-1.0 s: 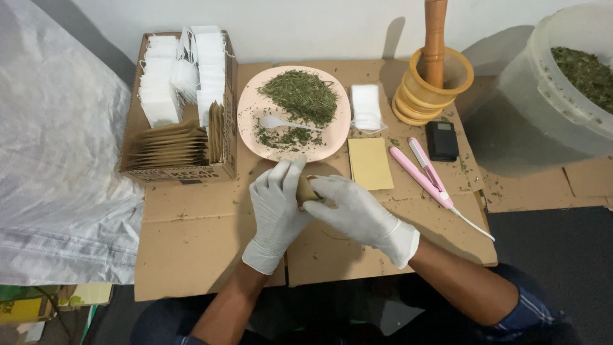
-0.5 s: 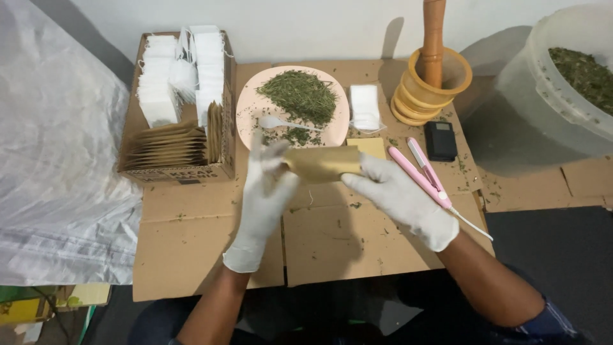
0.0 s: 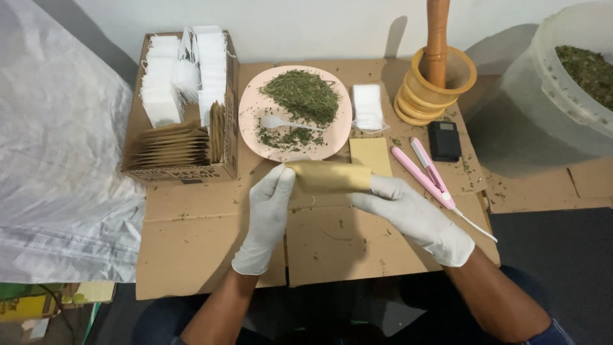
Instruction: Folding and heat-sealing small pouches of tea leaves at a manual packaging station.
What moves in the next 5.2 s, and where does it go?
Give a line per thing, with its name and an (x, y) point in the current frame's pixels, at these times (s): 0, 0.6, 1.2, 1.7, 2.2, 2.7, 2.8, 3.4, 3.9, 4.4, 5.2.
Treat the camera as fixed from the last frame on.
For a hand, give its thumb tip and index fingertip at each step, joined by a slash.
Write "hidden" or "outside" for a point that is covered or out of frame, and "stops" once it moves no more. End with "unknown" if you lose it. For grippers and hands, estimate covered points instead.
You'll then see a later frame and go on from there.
brown kraft paper pouch: (329, 176) (338, 188) (330, 178) (327, 170) stops
left hand: (286, 177)/(296, 169) (312, 189)/(322, 186) (305, 185)/(316, 180) (307, 182)/(313, 172) (307, 181)/(315, 171) (307, 179)/(313, 170) (306, 179)/(312, 170) (307, 176)/(315, 165) (307, 178)/(314, 168) (308, 181)/(313, 172) (307, 179)/(313, 167)
right hand: (347, 197)/(331, 175) (344, 211)/(326, 186) (341, 194)/(334, 185) (376, 169)/(389, 144) (371, 160)/(364, 130) (368, 166)/(364, 157) (373, 162)/(364, 157) (364, 185)/(357, 162) (356, 189)/(365, 162) (366, 171)/(362, 164) (361, 175)/(356, 153)

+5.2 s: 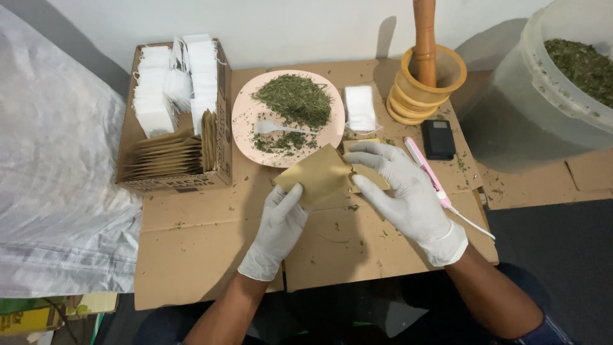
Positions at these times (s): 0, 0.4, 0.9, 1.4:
left hand: (299, 182)/(305, 170) (299, 182)/(303, 171) (296, 181)/(303, 170) (307, 188)/(317, 170)
right hand: (350, 176)/(344, 155) (345, 183)/(336, 164) (349, 182)/(356, 155) (354, 174)/(350, 166)

